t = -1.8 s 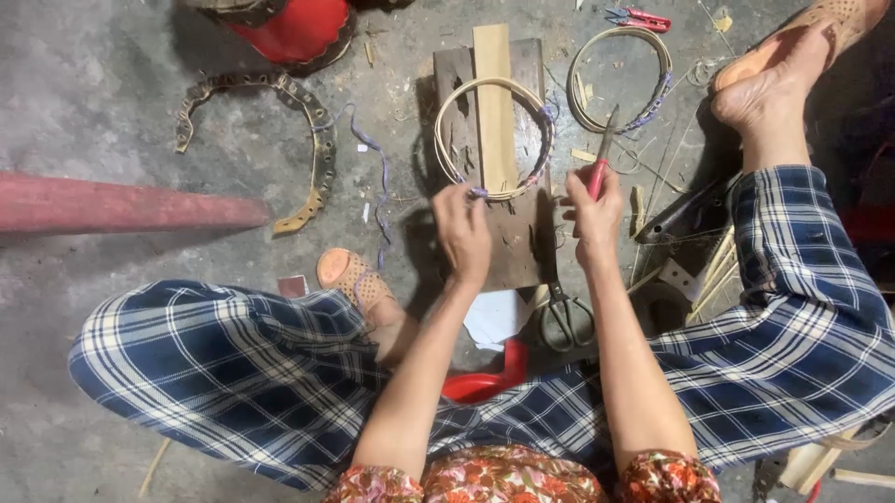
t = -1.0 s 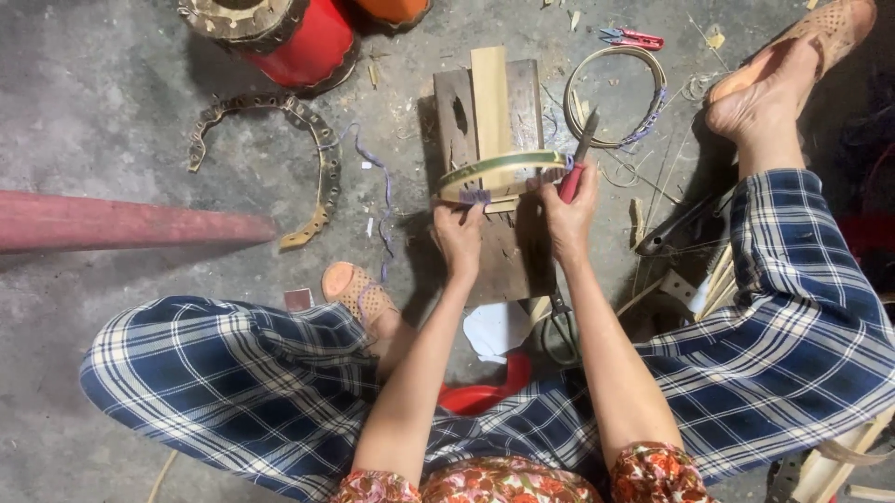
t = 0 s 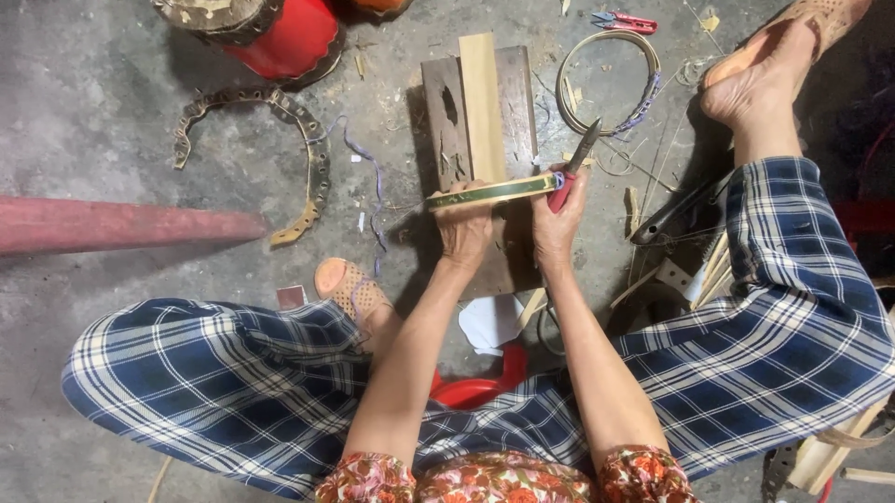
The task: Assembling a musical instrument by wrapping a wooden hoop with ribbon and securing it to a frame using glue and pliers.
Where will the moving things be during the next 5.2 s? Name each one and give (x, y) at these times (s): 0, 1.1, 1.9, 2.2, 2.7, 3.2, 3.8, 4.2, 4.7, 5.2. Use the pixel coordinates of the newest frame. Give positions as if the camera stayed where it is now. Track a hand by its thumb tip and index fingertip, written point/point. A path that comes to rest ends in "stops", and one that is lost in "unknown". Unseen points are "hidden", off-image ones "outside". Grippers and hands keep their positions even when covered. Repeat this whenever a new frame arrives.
bamboo hoop with green band and purple ribbon: (494, 191) (494, 197) (491, 204) (493, 205) (496, 207) (496, 210) (497, 204) (497, 204) (503, 185) (500, 196)
red-handled pliers: (572, 168) (571, 181) (570, 183) (570, 185) (570, 184) (571, 182) (571, 220) (556, 245) stops
right hand: (531, 185)/(556, 167) (526, 193)/(553, 178) (526, 195)/(554, 179) (525, 194)/(555, 181) (523, 196)/(553, 180) (521, 193)/(553, 179) (554, 227)/(584, 223) (517, 210)/(518, 199) (508, 190)/(505, 193) (538, 205)/(537, 209)

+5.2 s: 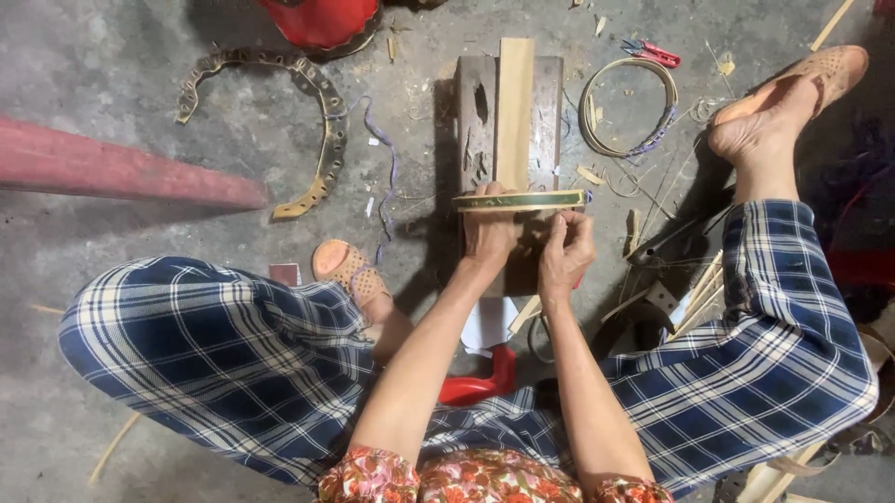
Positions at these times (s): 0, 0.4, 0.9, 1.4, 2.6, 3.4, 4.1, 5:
right hand: (559, 215)/(557, 219) (559, 205)/(557, 209) (555, 211)/(560, 194) (557, 208)/(556, 203) (560, 203)/(555, 206) (562, 208)/(556, 211) (559, 206)/(553, 210) (538, 211)/(532, 218)

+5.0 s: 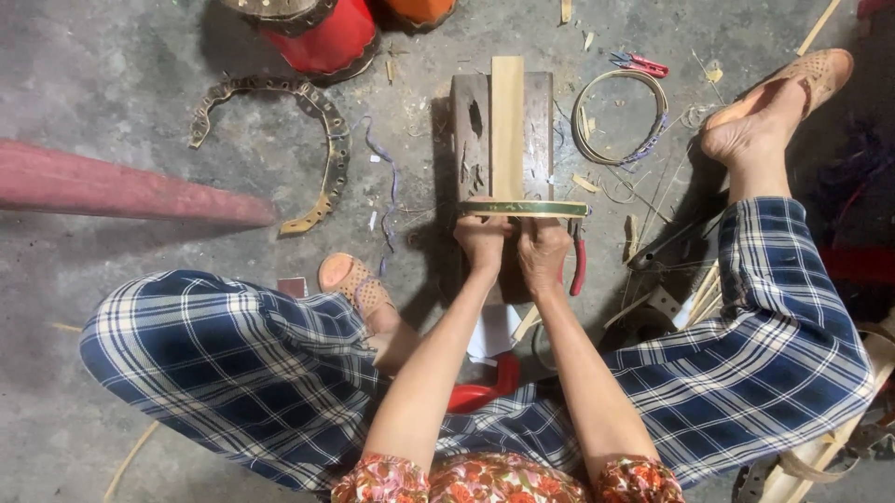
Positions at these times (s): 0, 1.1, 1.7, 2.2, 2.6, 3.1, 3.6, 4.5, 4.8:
left hand: (499, 210)/(502, 208) (506, 208)/(500, 202) (505, 206)/(499, 201) (505, 207)/(500, 201) (504, 206)/(499, 200) (500, 222)/(483, 220) (498, 213)/(488, 213) (498, 208)/(498, 201) (495, 214)/(498, 216)
right hand: (531, 214)/(525, 222) (523, 214)/(522, 223) (521, 215)/(520, 222) (521, 210)/(517, 219) (522, 212)/(520, 221) (516, 209)/(513, 215) (511, 204)/(508, 212) (518, 209)/(516, 210) (525, 210)/(520, 228)

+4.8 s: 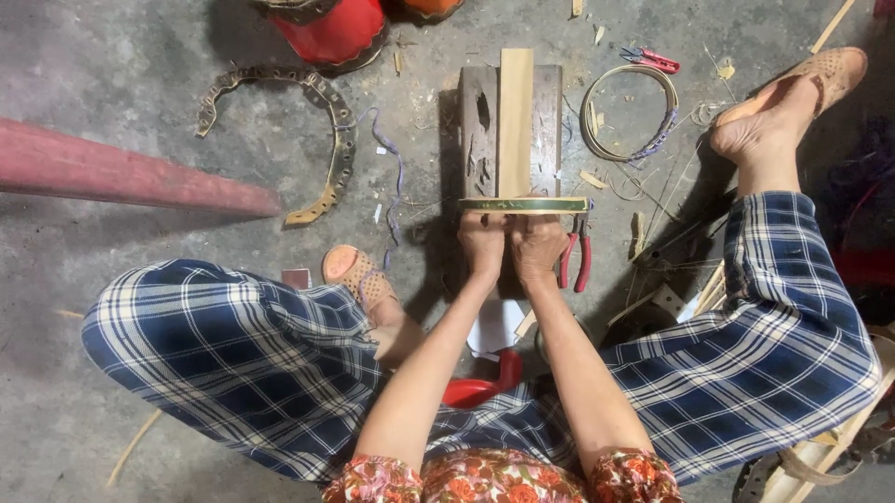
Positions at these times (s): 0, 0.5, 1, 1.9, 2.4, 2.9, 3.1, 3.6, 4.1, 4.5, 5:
left hand: (497, 212)/(500, 215) (505, 212)/(507, 207) (511, 212)/(515, 202) (517, 210)/(515, 198) (519, 220)/(512, 194) (514, 210)/(518, 197) (512, 208)/(517, 196) (523, 211)/(527, 199) (519, 203)/(520, 197) stops
right hand: (528, 209)/(522, 227) (523, 212)/(523, 210) (523, 207)/(518, 204) (526, 201)/(521, 203) (535, 204)/(531, 203) (518, 204)/(519, 202) (516, 202)/(515, 202) (516, 202)/(520, 203) (518, 201)/(520, 204) (513, 204)/(516, 204) (513, 197)/(524, 205)

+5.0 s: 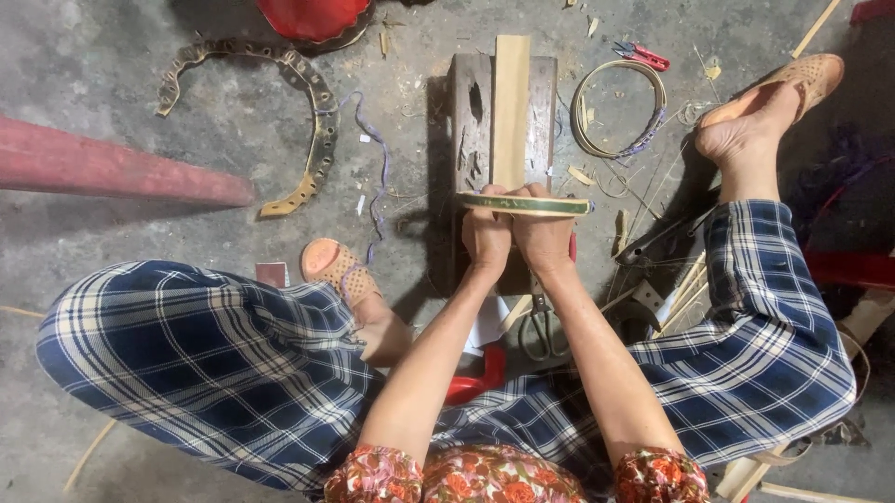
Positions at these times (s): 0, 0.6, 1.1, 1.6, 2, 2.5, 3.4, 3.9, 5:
red-handled pliers: (572, 245) (572, 245) (567, 234) (543, 270) (523, 224) (542, 226) (536, 226) (530, 226) (528, 227)
left hand: (509, 206)/(509, 198) (504, 201)/(510, 199) (513, 199)/(509, 200) (508, 204)/(508, 201) (511, 203)/(506, 208) (508, 203)/(504, 210) (512, 203)/(506, 207) (511, 201)/(508, 205) (498, 187)/(489, 188)
right hand: (505, 197)/(517, 206) (565, 241)/(585, 231) (553, 242)/(572, 240) (535, 287)/(551, 262) (516, 245)/(534, 224) (527, 247)/(544, 221) (519, 241)/(538, 222) (519, 245)/(543, 218) (515, 236)/(540, 223)

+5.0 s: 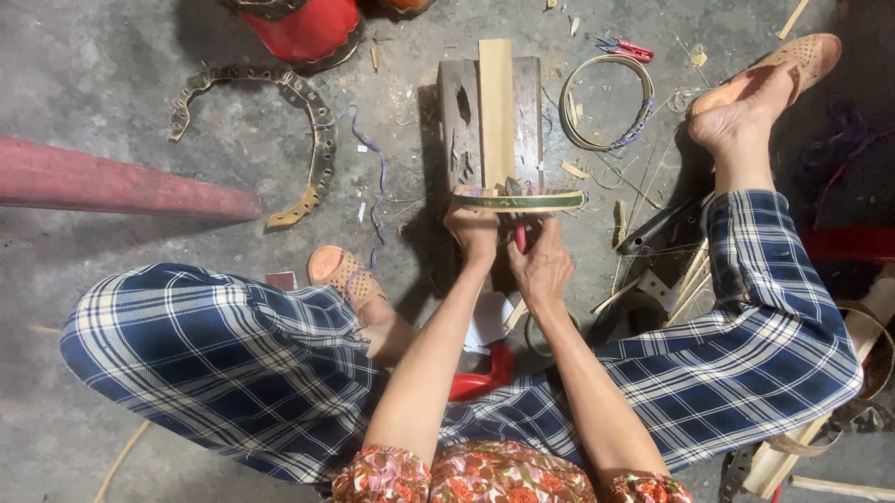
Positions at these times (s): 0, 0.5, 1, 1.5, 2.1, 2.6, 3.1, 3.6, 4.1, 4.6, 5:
red-handled pliers: (519, 224) (517, 227) (526, 226) (528, 227) (538, 223) (519, 226) (561, 232) (562, 238) (539, 235) (536, 235) (529, 232)
left hand: (493, 189)/(484, 190) (490, 184)/(480, 190) (491, 188)/(480, 189) (492, 186)/(480, 189) (472, 174)/(478, 177) (475, 181)/(475, 185) (494, 186)/(486, 190) (507, 183)/(495, 180) (492, 191)/(480, 194) stops
right hand: (512, 236)/(536, 221) (505, 242)/(530, 228) (506, 221)/(534, 213) (509, 232)/(532, 225) (517, 221)/(546, 216) (505, 235)/(529, 244) (537, 238)/(562, 251) (537, 244)/(564, 250) (524, 250)/(543, 237) (521, 249)/(541, 234) (515, 252)/(541, 222)

